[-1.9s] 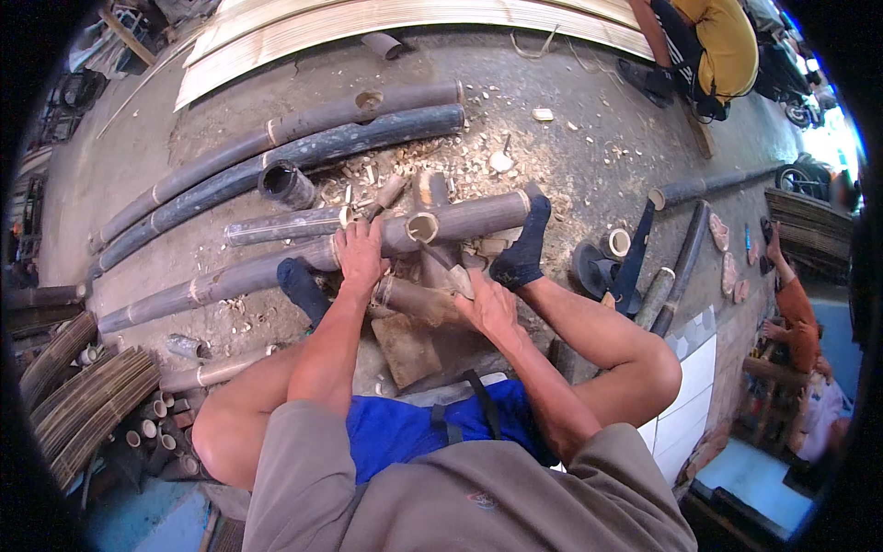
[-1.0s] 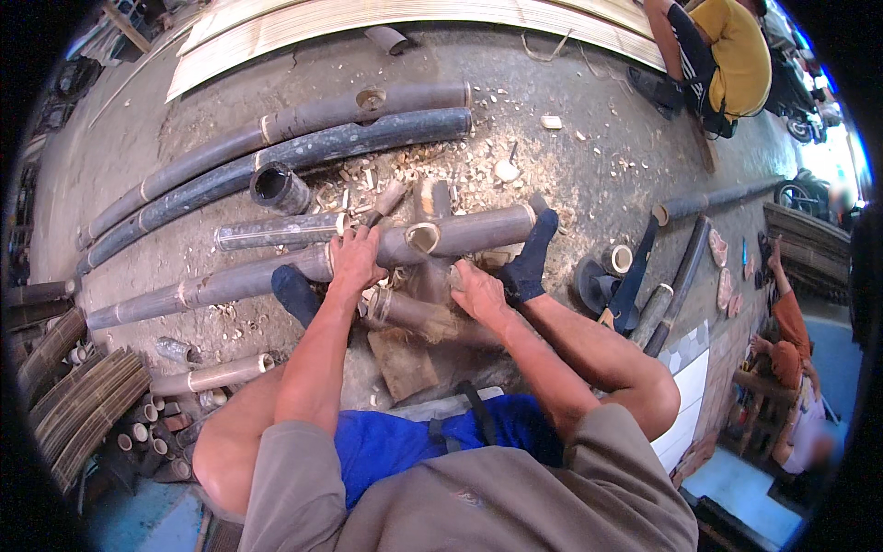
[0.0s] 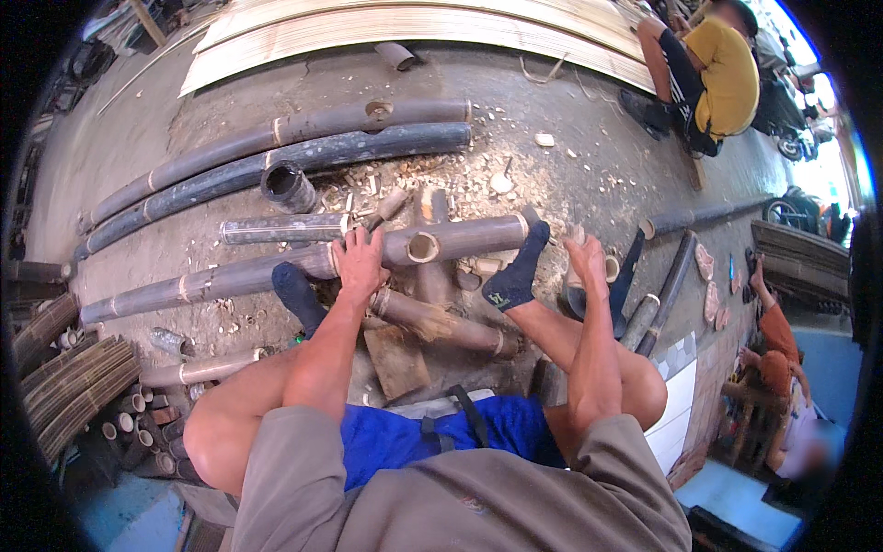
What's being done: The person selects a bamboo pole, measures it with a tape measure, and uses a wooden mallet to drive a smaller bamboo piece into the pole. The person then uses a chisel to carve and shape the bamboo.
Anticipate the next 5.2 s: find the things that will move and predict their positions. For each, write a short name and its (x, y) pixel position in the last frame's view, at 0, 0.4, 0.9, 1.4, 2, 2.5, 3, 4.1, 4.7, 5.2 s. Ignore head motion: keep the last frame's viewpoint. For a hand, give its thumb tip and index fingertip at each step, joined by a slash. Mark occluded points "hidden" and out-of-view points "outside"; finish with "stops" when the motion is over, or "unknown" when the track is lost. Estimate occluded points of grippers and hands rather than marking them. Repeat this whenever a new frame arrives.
long brown bamboo pole with a hole: (317, 259) (317, 261) (308, 258) (312, 259) (322, 251) (306, 254) (306, 254) (306, 254) (295, 270) (314, 265)
carving knife with a light wooden handle: (575, 243) (555, 264) stops
frayed wooden mallet club: (441, 324) (441, 324) (437, 327) (481, 362) (482, 354) stops
curved-blade knife with a thick brown handle: (546, 382) (546, 382) (546, 382) hidden hidden (554, 389) (555, 382) (666, 301) (308, 192) (444, 226)
left hand: (382, 273)/(379, 229) (395, 274)/(384, 226) (383, 268)/(376, 227) (384, 274)/(370, 226) (363, 261)/(356, 214) (258, 190)/(253, 173) (187, 265)/(181, 237) (406, 265)/(398, 223) (418, 275)/(404, 234) (419, 273)/(406, 231)
right hand: (565, 241)/(578, 244) (554, 263)/(570, 256) (443, 343)/(457, 309) (493, 372)/(497, 360) (700, 400)/(697, 381) (547, 405)/(559, 396) (542, 375)/(560, 361) (654, 319)/(657, 297) (300, 195)/(315, 203) (427, 236)/(432, 217)

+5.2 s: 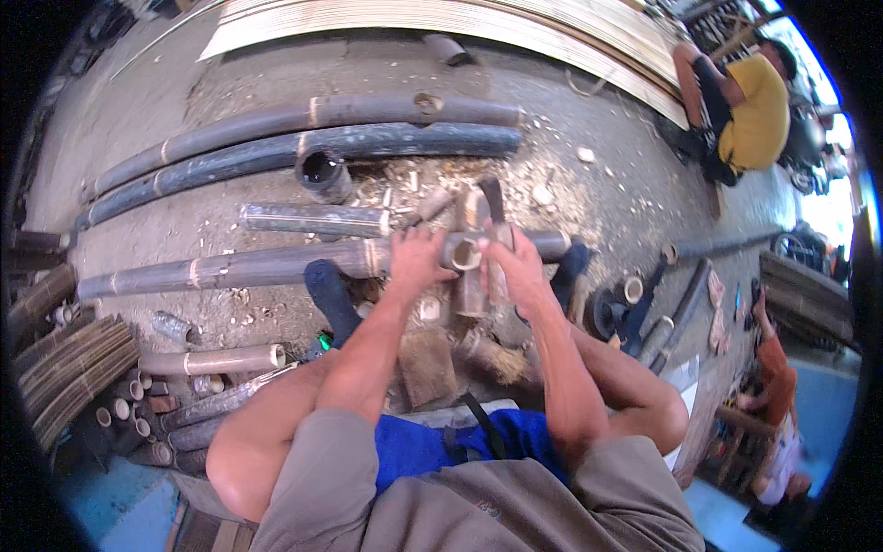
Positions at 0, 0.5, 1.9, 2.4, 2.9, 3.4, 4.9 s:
long brown bamboo pole with a hole: (338, 261) (351, 270) (347, 272) (357, 265) (353, 269) (351, 270) (344, 271)
curved-blade knife with a thick brown handle: (499, 241) (465, 316) (444, 301) (448, 276) (443, 278) (479, 312) (446, 309)
left hand: (451, 279)/(441, 234) (452, 295)/(440, 249) (447, 279)/(431, 249) (438, 270)/(433, 248) (438, 266)/(432, 249) (471, 281)/(434, 250) (434, 282)/(424, 247)
right hand: (479, 249)/(483, 228) (443, 318)/(452, 306) (435, 276)/(429, 282) (435, 250)/(433, 257) (442, 250)/(437, 257) (465, 308)/(468, 308) (446, 273)/(437, 285)

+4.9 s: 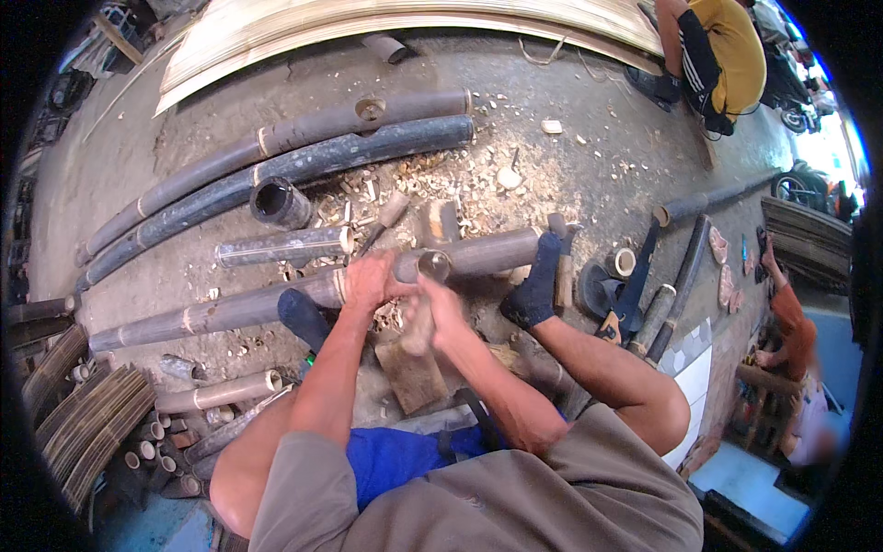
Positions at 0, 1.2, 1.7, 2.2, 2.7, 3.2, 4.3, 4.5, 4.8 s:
carving knife with a light wooden handle: (564, 273) (575, 257) (501, 204) (387, 195) (431, 191) (478, 197) (381, 218) (415, 192) (487, 224)
curved-blade knife with a thick brown handle: (419, 315) (458, 373) stops
left hand: (412, 285)/(397, 252) (410, 243)/(395, 258) (451, 200)/(441, 188) (374, 209)/(415, 212) (420, 195)/(456, 225) (468, 195)/(465, 237) (362, 251)/(396, 246) (397, 210)/(438, 229) (483, 228)/(476, 261)
right hand: (419, 276)/(412, 289) (564, 266)/(580, 275) (533, 192)/(549, 166) (361, 195)/(366, 190) (419, 180)/(421, 181) (479, 180)/(481, 180) (344, 246)/(353, 244) (385, 196)/(390, 197) (495, 209)/(494, 211)

